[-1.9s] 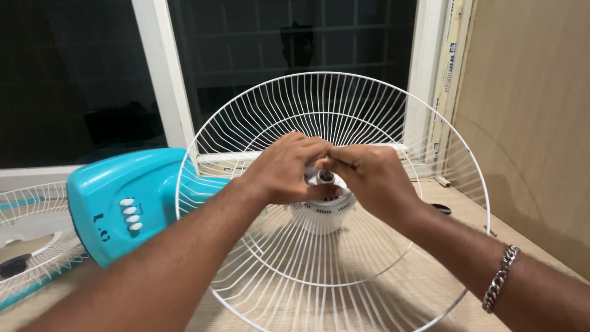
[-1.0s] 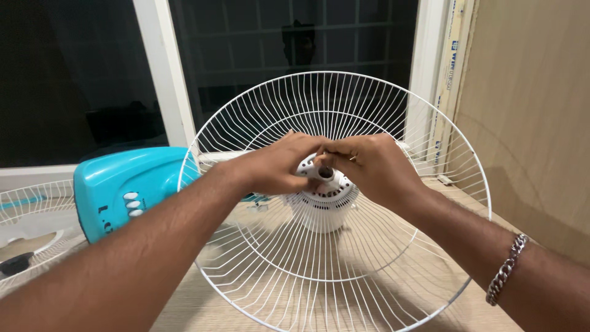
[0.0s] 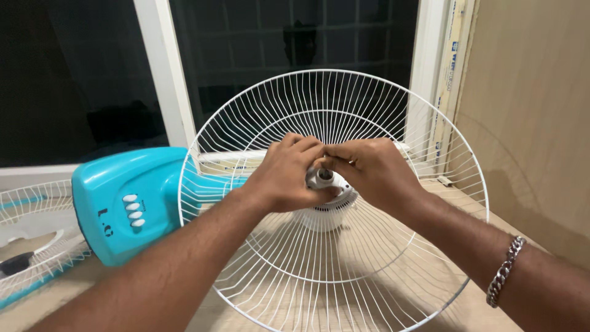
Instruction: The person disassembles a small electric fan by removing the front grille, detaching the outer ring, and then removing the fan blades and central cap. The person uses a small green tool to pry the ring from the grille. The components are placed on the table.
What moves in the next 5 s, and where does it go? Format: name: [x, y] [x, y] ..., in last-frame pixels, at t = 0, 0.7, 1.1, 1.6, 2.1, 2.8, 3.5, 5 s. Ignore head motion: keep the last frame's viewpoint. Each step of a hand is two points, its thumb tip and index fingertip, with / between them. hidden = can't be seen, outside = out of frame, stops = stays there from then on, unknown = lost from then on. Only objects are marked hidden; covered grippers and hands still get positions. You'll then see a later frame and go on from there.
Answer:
left hand: [336, 196]/[326, 160] [341, 186]/[326, 166] [312, 193]/[330, 161] [318, 193]/[323, 160] [340, 194]/[314, 171] [318, 194]/[330, 164] [343, 189]/[325, 157] [326, 193]/[334, 157]

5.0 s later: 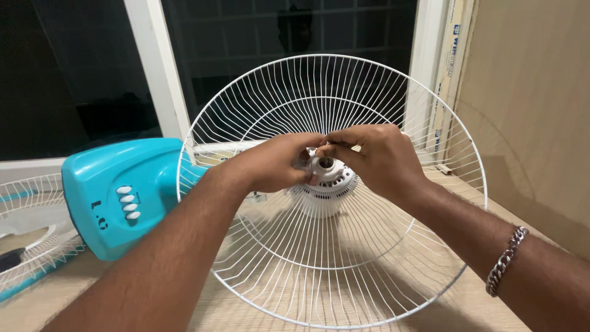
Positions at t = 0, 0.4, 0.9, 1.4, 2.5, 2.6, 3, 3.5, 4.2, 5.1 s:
left hand: [322, 185]/[330, 148] [345, 189]/[331, 148] [338, 190]/[335, 145] [333, 181]/[328, 140] [340, 189]/[333, 129] [339, 188]/[329, 133] [324, 189]/[326, 132] [343, 189]/[330, 122] [341, 191]/[334, 128] [341, 191]/[328, 115]

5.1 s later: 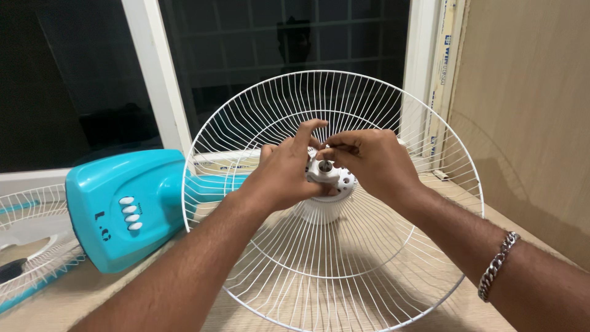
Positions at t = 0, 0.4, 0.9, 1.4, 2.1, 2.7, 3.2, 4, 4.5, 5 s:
left hand: [338, 198]/[324, 124] [338, 200]/[320, 130] [335, 201]/[316, 136] [333, 200]/[309, 142] [344, 201]/[329, 127] [335, 201]/[311, 142] [337, 201]/[316, 142] [336, 202]/[309, 136] [334, 200]/[310, 142] [337, 200]/[312, 141]

